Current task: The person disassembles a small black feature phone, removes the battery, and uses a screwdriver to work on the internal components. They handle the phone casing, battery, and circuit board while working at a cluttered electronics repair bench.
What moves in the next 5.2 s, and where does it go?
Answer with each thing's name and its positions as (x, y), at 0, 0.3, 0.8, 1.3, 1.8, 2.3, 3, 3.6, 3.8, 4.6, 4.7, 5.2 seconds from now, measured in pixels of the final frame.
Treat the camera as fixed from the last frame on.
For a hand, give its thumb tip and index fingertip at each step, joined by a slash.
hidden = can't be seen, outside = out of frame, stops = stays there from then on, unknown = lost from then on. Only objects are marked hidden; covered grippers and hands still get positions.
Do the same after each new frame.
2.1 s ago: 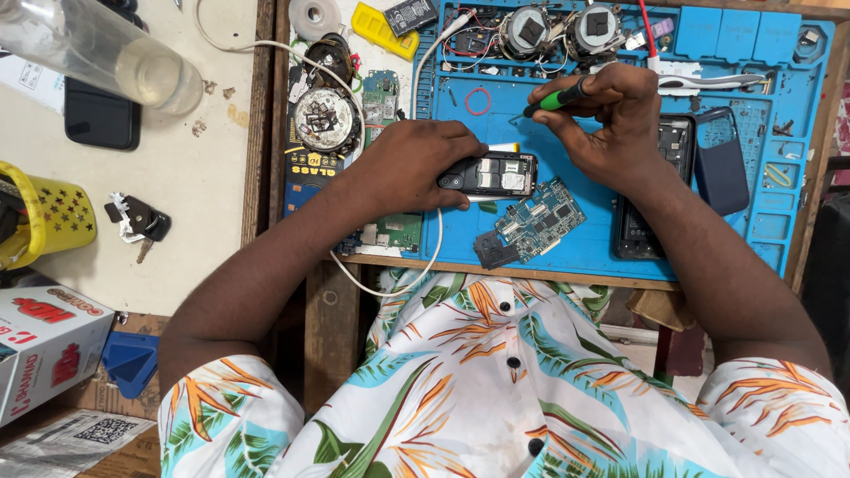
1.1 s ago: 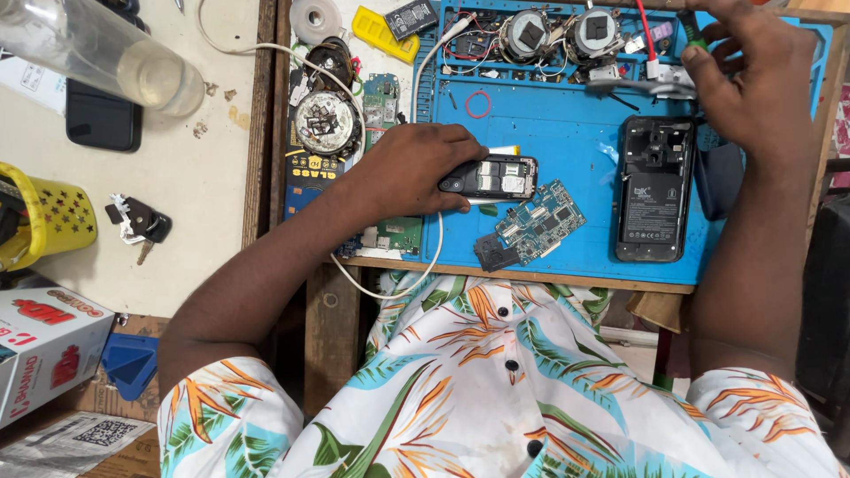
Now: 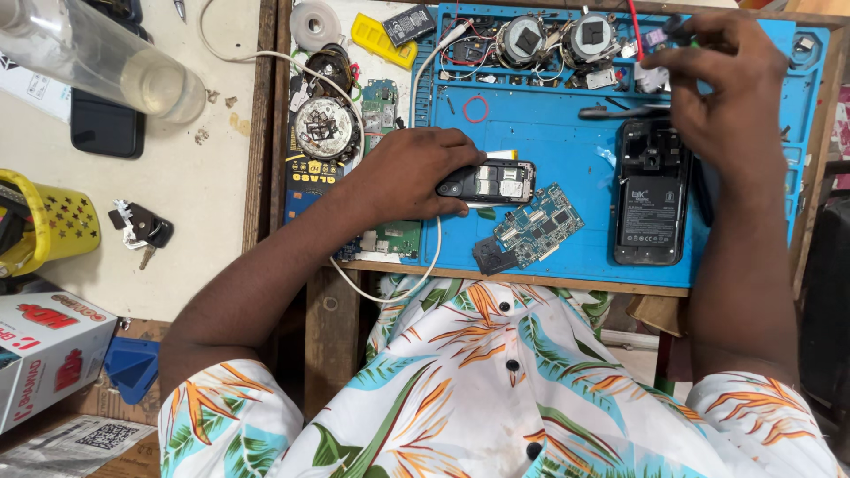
small black feature phone: (485, 181) (485, 179) (486, 182) (483, 182) (487, 183) (497, 188) stops
green and black screwdriver: (672, 33) (583, 96) (543, 110) (561, 141) (555, 144) (533, 144) (533, 150) (538, 150) (542, 143) (557, 106) (554, 106) (547, 115)
small white board with red cable: (659, 77) (684, 66) stops
left hand: (463, 214)/(478, 160) (463, 215)/(478, 160) (462, 216)/(480, 162) (461, 216)/(479, 161) (461, 220)/(479, 166) (467, 227)/(486, 174) (469, 225)/(485, 174) (468, 225)/(484, 174) (468, 226)/(485, 175) (464, 227)/(481, 178) stops
right hand: (676, 70)/(648, 60) (565, 127)/(549, 109) (526, 144)/(515, 127) (543, 160)/(535, 146) (532, 166)/(525, 151) (515, 166)/(506, 155) (514, 171)/(507, 162) (512, 170)/(507, 159) (517, 153)/(506, 147) (545, 110)/(590, 72) (544, 111)/(587, 71) (540, 119)/(580, 81)

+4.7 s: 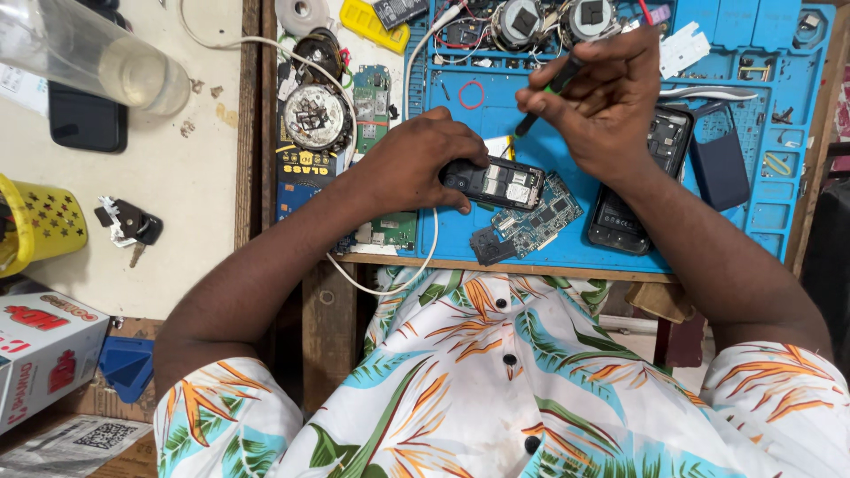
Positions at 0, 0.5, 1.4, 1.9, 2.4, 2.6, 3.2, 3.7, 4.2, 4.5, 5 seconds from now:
small black feature phone: (494, 182) (491, 181) (486, 177) (486, 179) (488, 175) (490, 175) (491, 178) (489, 167) (487, 166) (486, 169) (485, 174)
green and black screwdriver: (551, 90) (544, 99) (521, 134) (519, 139) (525, 123) (519, 129) (532, 124) (524, 124) (517, 127) (515, 131) (508, 146)
right hand: (541, 95)/(585, 53) (537, 104)/(577, 63) (503, 160)/(537, 125) (504, 162)/(541, 125) (515, 147)/(542, 104) (517, 152)/(540, 107) (520, 147)/(557, 106) (521, 138)/(549, 103) (512, 153)/(539, 117) (513, 150)/(534, 120) (505, 169)/(519, 139)

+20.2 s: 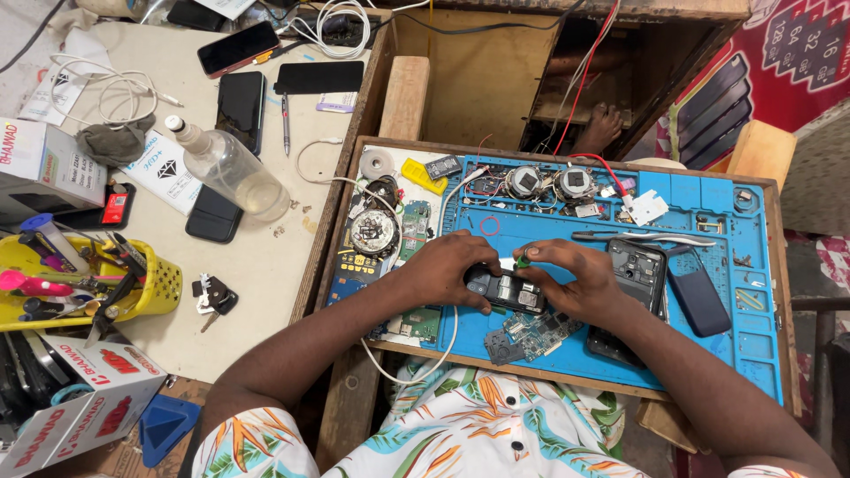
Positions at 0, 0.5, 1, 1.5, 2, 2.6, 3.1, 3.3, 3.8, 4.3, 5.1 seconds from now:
green and black screwdriver: (522, 262) (519, 266) (516, 268) (515, 269) (524, 261) (540, 252) (584, 234) (586, 234) (584, 234) (615, 216) (687, 168)
left hand: (484, 315)/(492, 274) (484, 316)/(492, 274) (482, 318)/(492, 277) (483, 319)/(491, 277) (482, 318)/(490, 276) (483, 318)/(490, 279) (483, 305)/(473, 277) (488, 300)/(477, 278) (487, 308)/(468, 283) stops
right hand: (523, 277)/(532, 252) (524, 280)/(527, 256) (523, 278)/(523, 257) (522, 280)/(524, 257) (521, 280)/(537, 254) (530, 270)/(562, 241) (565, 249)/(619, 220) (568, 248)/(622, 219) (567, 249)/(619, 217) (592, 227)/(655, 203) (667, 181)/(729, 160)

